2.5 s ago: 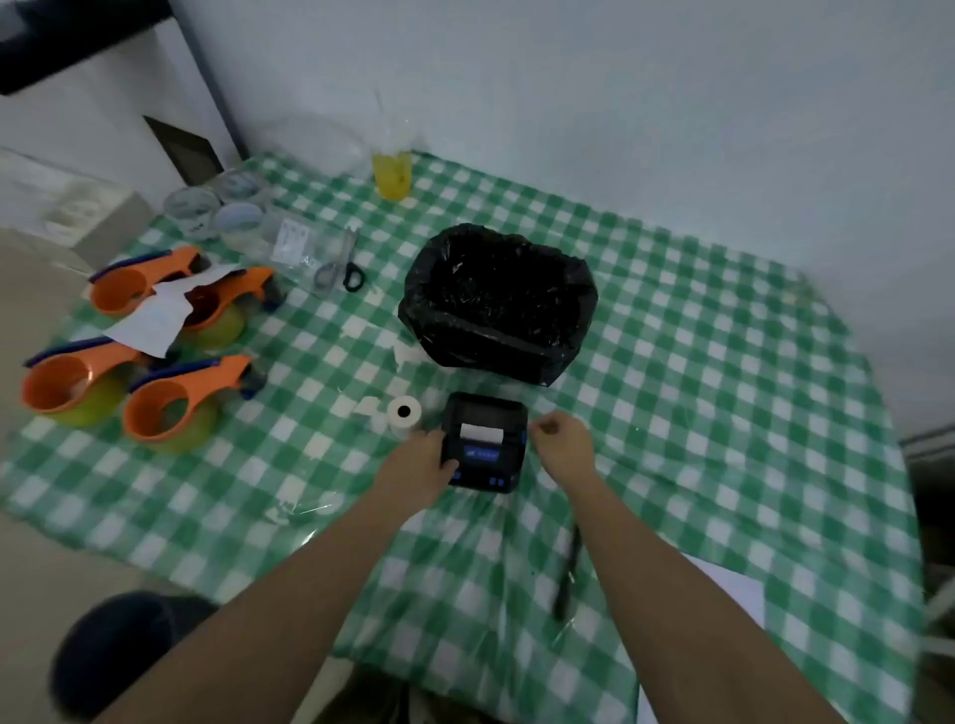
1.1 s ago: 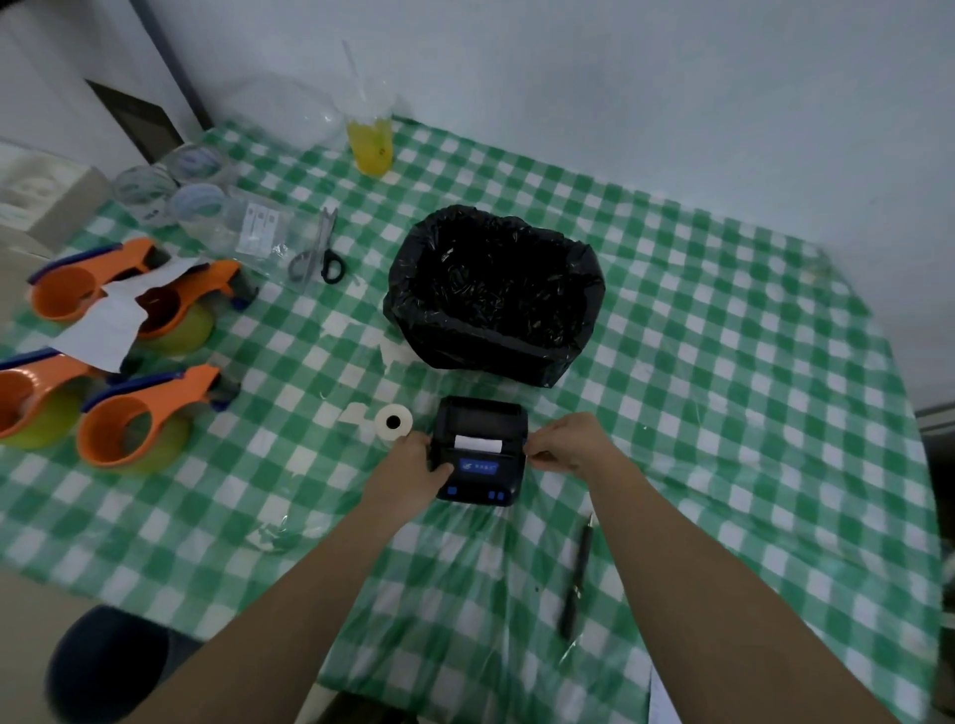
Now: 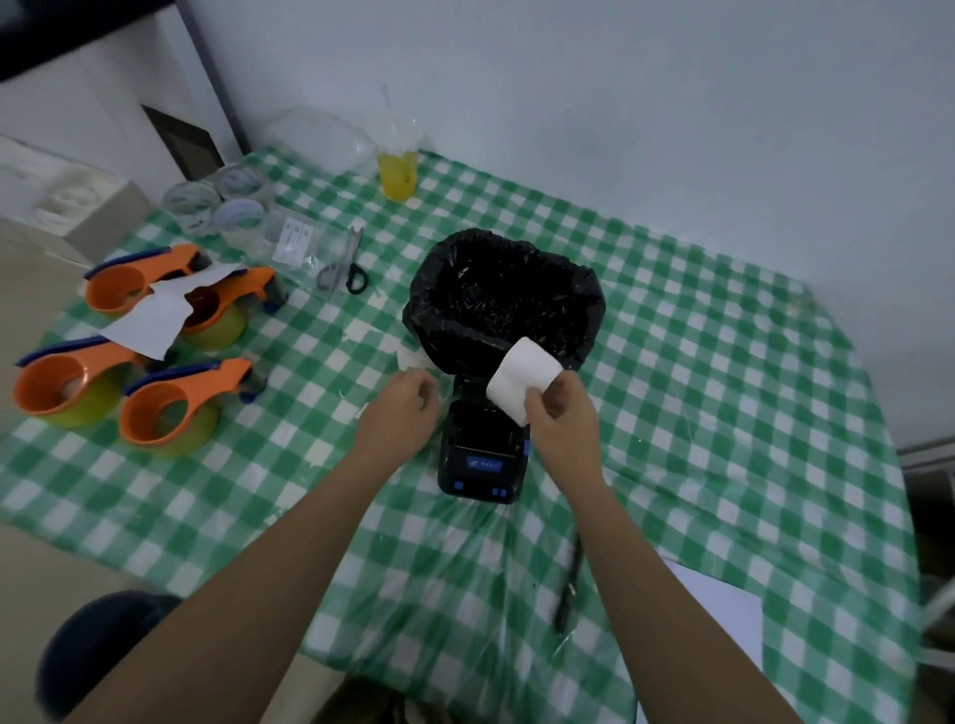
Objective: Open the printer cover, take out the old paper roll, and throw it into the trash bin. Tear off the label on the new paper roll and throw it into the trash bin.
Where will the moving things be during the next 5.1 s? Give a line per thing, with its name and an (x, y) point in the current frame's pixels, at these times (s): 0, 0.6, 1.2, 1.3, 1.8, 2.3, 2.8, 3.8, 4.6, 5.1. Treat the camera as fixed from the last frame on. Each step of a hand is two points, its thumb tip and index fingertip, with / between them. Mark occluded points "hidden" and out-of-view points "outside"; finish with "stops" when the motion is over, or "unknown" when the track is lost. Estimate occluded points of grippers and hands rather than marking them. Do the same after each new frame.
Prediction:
small old white paper roll: (522, 381) (491, 320) stops
full new white paper roll: hidden (411, 420) (434, 395) (455, 384) (504, 356) (514, 349) (520, 358) (501, 377) (536, 379) (577, 327)
red-bordered sticker label: hidden hidden hidden (467, 384) (505, 354) (506, 352) (506, 361) (499, 368) (497, 324) (500, 310)
left hand: (432, 390)/(434, 383) (412, 415)/(400, 383) (431, 404)/(431, 368) (445, 395)/(451, 361) (487, 338)/(504, 323) (500, 338)/(505, 328) (502, 333)/(504, 333) (489, 340)/(493, 344) (483, 303)/(490, 307) (506, 292)/(498, 305)
right hand: (530, 391)/(537, 392) (489, 365)/(486, 339) (483, 402)/(472, 391) (478, 383)/(473, 361) (510, 356)/(510, 332) (505, 360)/(516, 324) (515, 372)/(522, 329) (514, 370)/(514, 357) (552, 378)/(554, 379) (593, 325)/(604, 321)

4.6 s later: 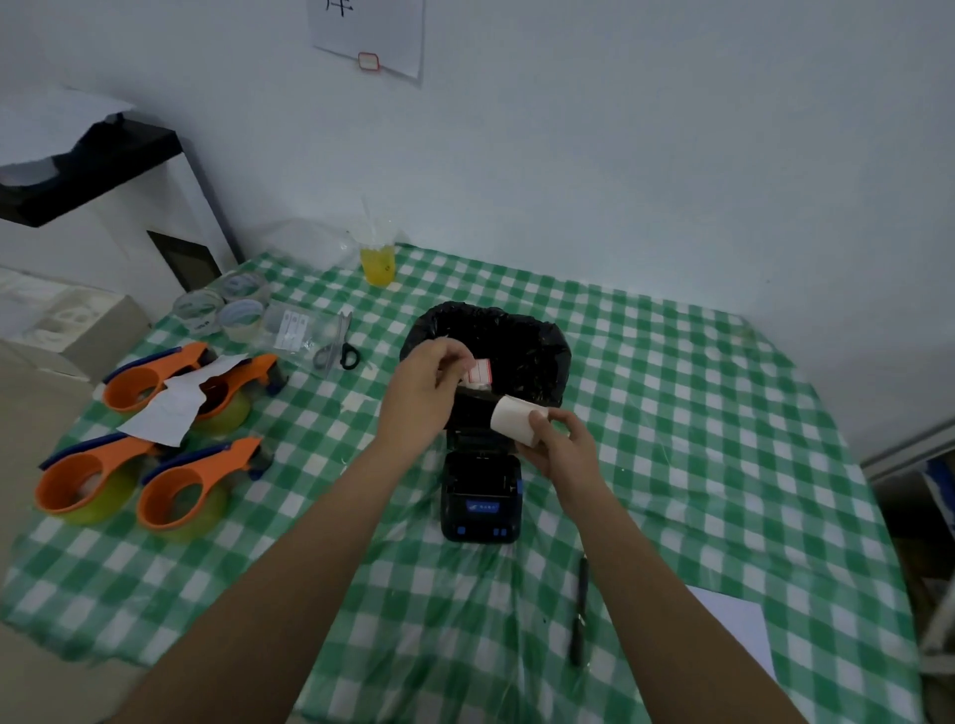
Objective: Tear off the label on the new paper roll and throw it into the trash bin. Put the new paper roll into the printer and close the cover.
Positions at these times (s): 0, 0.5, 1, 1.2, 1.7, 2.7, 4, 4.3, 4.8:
full new white paper roll: (518, 419) (546, 373) (540, 369) (541, 369) (537, 362) (494, 479) (477, 478) stops
left hand: (464, 357)/(471, 361) (483, 350)/(477, 362) (482, 363)/(473, 364) (482, 365)/(474, 356) (520, 384)/(518, 355) (488, 483)/(491, 443) (448, 444)/(455, 418) (447, 447)/(456, 421) (446, 467)/(460, 446)
right hand: (530, 415)/(533, 417) (559, 368)/(568, 364) (550, 364)/(560, 360) (550, 364)/(560, 359) (546, 361)/(556, 361) (511, 491)/(501, 452) (488, 485)/(484, 468) (485, 482)/(487, 486) (490, 498)/(491, 499)

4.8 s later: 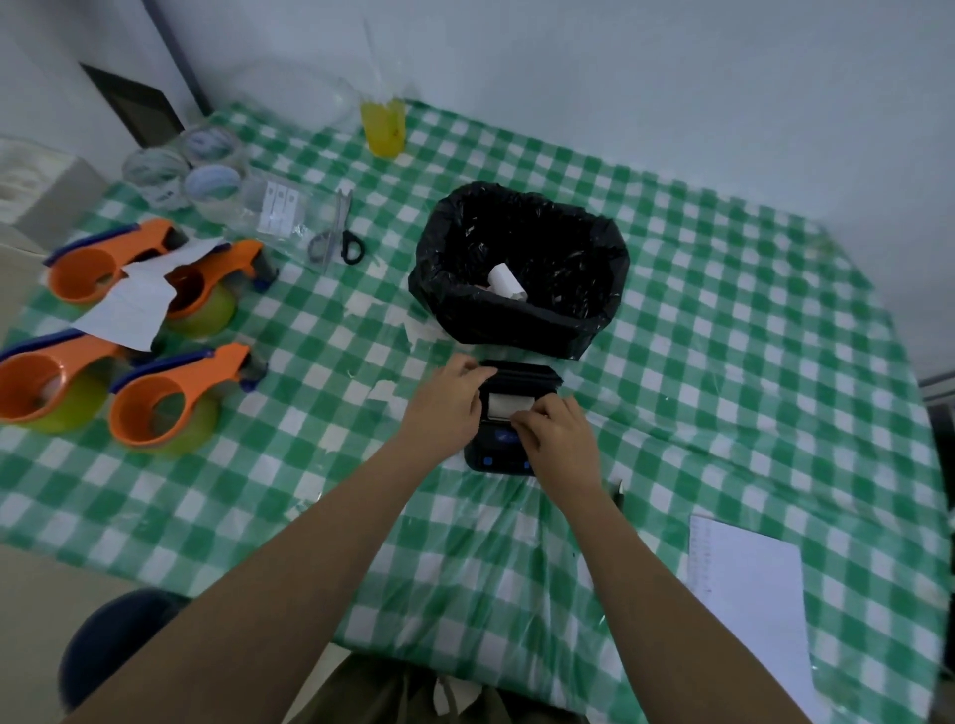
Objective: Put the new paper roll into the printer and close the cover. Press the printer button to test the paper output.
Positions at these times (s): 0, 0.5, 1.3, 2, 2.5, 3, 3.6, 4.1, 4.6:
left hand: (474, 391)/(490, 366) (467, 411)/(485, 384) (475, 393)/(481, 391) (488, 396)/(462, 378) (496, 450)/(491, 382) (495, 458)/(469, 383) stops
right hand: (523, 427)/(522, 427) (526, 425)/(526, 419) (540, 404)/(565, 413) (536, 408)/(569, 418) (568, 446)/(563, 433) (571, 460)/(565, 440) (565, 460)/(569, 426) (563, 468)/(566, 427) (568, 463)/(567, 422)

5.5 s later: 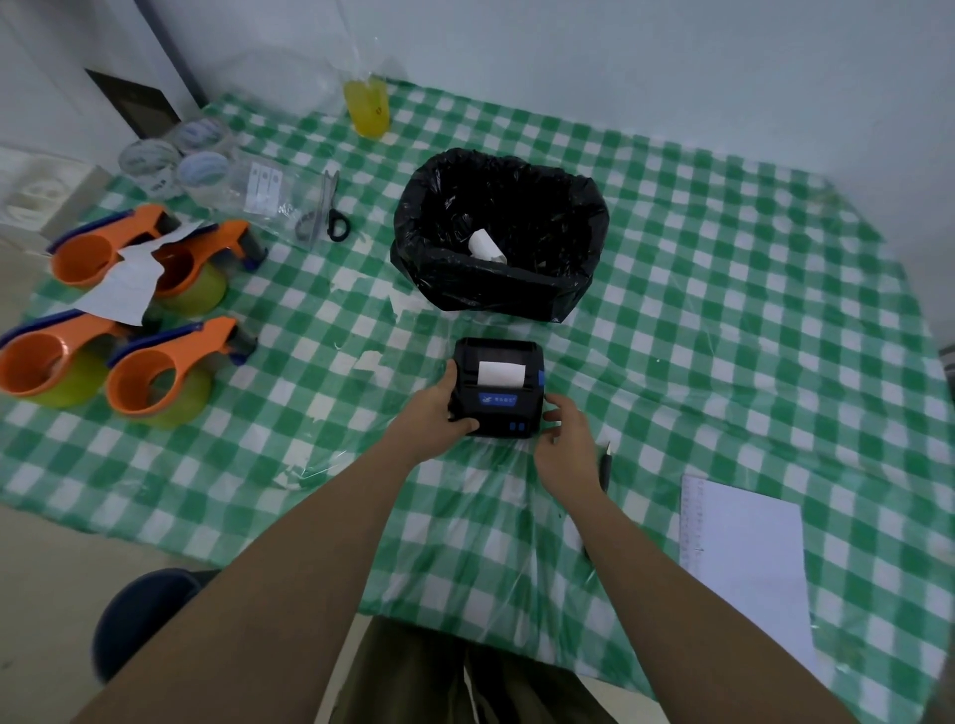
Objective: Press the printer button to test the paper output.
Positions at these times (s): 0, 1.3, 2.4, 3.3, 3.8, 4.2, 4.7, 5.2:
left hand: (475, 420)/(448, 353) (473, 424)/(446, 355) (447, 424)/(432, 392) (453, 407)/(441, 385) stops
right hand: (551, 435)/(546, 394) (541, 435)/(544, 394) (525, 424)/(531, 398) stops

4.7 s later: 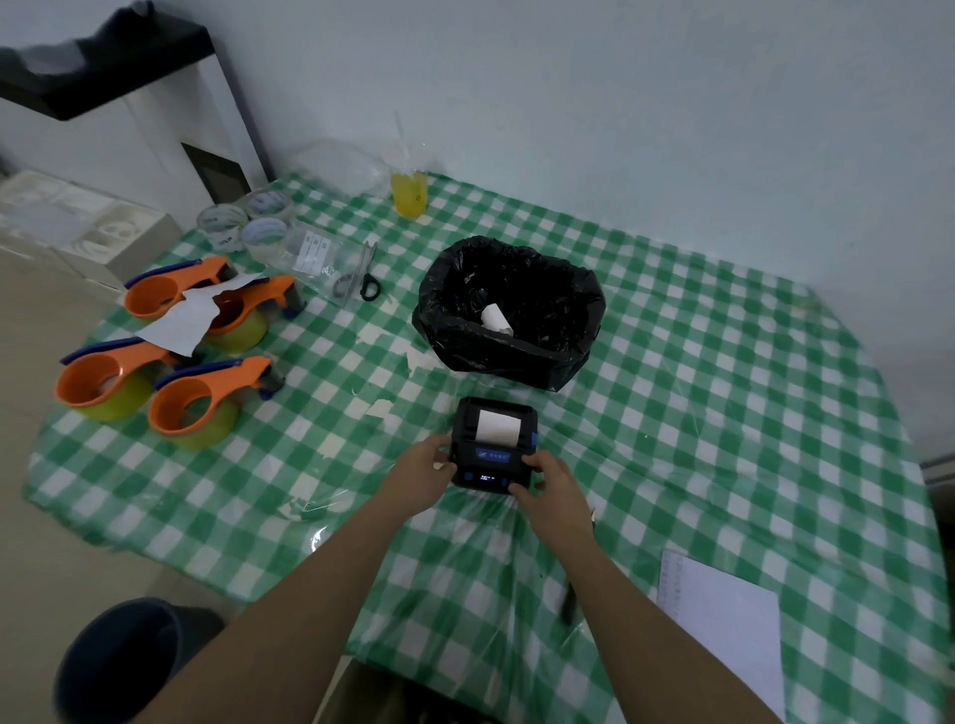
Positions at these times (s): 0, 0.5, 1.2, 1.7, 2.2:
left hand: (451, 462)/(451, 436) (451, 460)/(446, 437) (434, 462)/(435, 441) (426, 460)/(429, 439) (431, 451)/(436, 432)

